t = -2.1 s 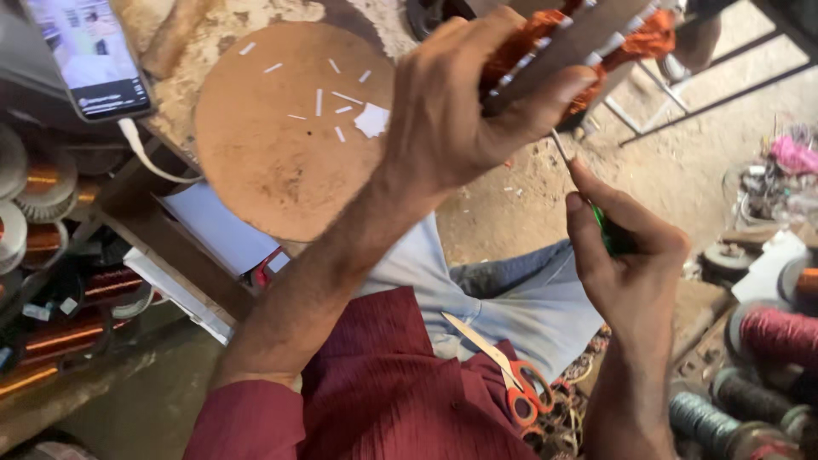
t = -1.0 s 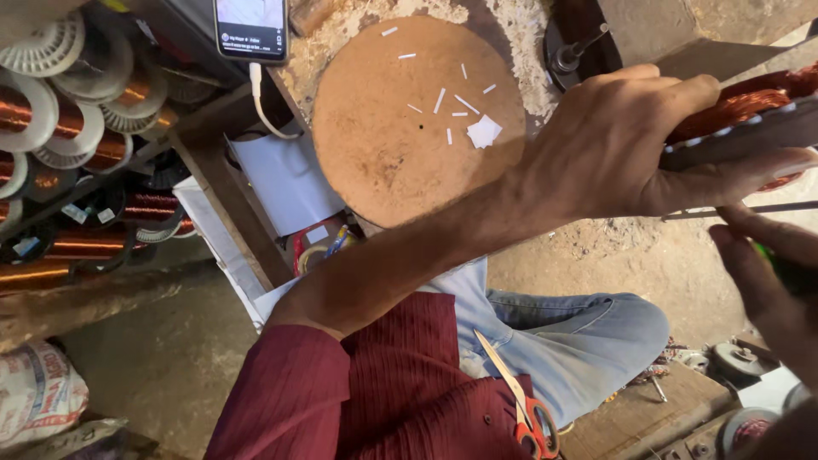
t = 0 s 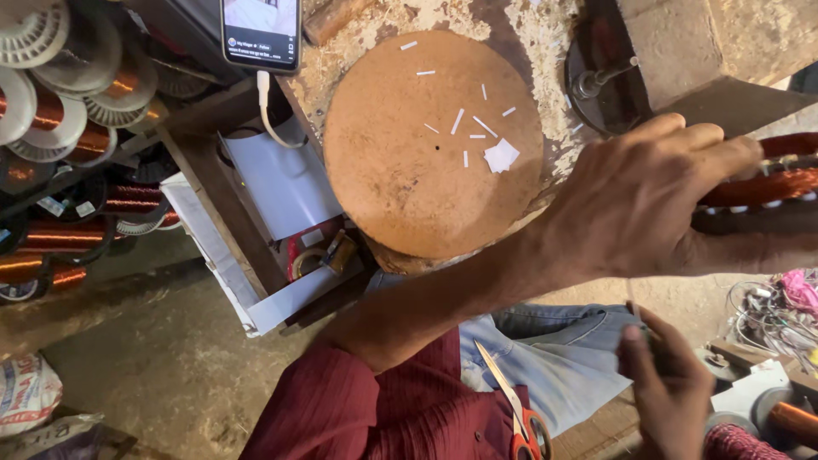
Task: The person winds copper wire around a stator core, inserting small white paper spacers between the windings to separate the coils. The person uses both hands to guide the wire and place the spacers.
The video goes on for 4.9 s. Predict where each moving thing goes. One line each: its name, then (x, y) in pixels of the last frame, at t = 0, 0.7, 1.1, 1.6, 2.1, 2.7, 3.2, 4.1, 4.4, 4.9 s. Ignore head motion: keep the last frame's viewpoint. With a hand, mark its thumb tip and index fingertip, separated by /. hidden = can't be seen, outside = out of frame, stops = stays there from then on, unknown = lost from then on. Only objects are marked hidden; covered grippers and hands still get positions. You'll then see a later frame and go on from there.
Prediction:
green-handled screwdriver: (643, 330) (588, 148) (573, 138) stops
stator core with copper windings: (764, 198) (745, 200) stops
left hand: (772, 264)/(750, 170) (570, 350)/(568, 287) (598, 346)/(591, 304) (611, 363)/(590, 352) (547, 457)/(533, 449) (575, 403)/(520, 391) (566, 403)/(529, 396) (573, 295)/(589, 263) (605, 306)/(601, 258) (541, 256)/(553, 250)
right hand: (630, 334)/(636, 310) (570, 189)/(609, 145) (579, 238)/(595, 225) (481, 297)/(482, 280) (598, 238)/(587, 233) (554, 234)/(544, 231) (555, 236)/(543, 231) (609, 267)/(555, 270) (638, 289)/(574, 245) (562, 293)/(549, 243)

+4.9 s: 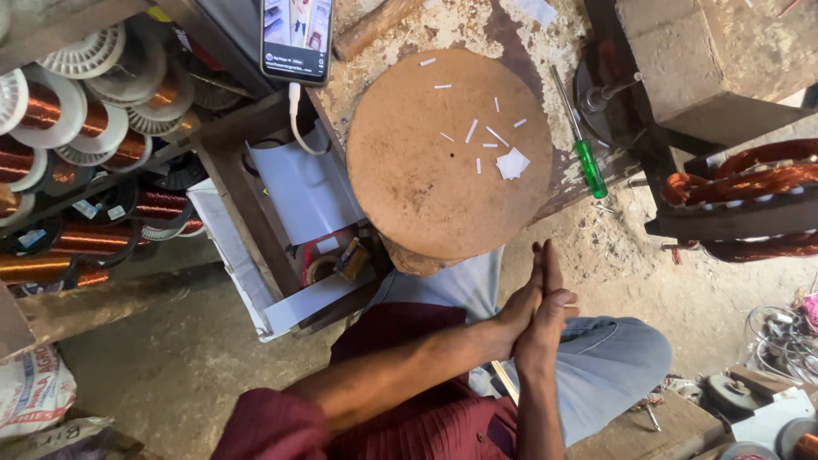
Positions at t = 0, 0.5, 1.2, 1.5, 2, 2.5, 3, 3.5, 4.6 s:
large white insulation sheet: (307, 188) (307, 188) (307, 188) (307, 188) (307, 188) (307, 188) (307, 188) (307, 188) (259, 154)
left hand: (544, 262)/(554, 257) (605, 306)/(606, 293) (616, 345)/(643, 343) (549, 298)/(560, 344) (504, 307)/(502, 319) (505, 308)/(509, 314) (517, 301)/(521, 312) (427, 325)/(417, 324) (336, 214)/(303, 194)
right hand: (566, 295)/(551, 249) (598, 292)/(600, 250) (630, 327)/(672, 284) (768, 354)/(741, 307) (586, 295)/(554, 285) (552, 275)/(525, 270) (493, 269)/(466, 276) (420, 343)/(463, 375) (324, 286)/(324, 275)

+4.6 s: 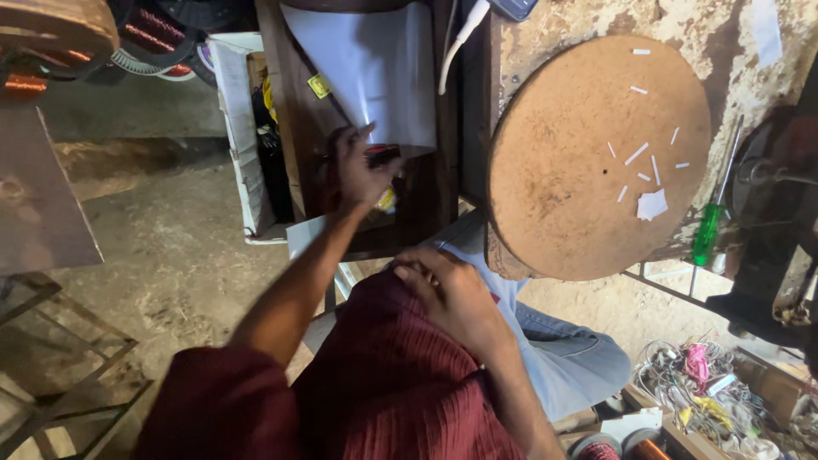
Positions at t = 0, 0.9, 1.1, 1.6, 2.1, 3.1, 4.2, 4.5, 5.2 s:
large white insulation sheet: (368, 74) (204, 111) (248, 155) (272, 141) stops
small white paper squares: (353, 173) (353, 173) (353, 173) (353, 173) hidden hidden (416, 165) (504, 259) (570, 268)
left hand: (396, 161)/(371, 124) (215, 203)/(192, 158) (245, 202)/(238, 170) (281, 164)/(292, 170) (363, 175)/(366, 174) (394, 167)/(395, 169) (416, 160)/(411, 152) (501, 243)/(503, 230) (571, 259)/(578, 234)
right hand: (402, 274)/(403, 259) (430, 243)/(426, 233) (430, 243)/(428, 231) (424, 233)/(427, 220) (435, 224)/(437, 214) (437, 222)/(438, 212) (427, 265)/(427, 242) (529, 275)/(547, 248) (587, 276)/(604, 263)

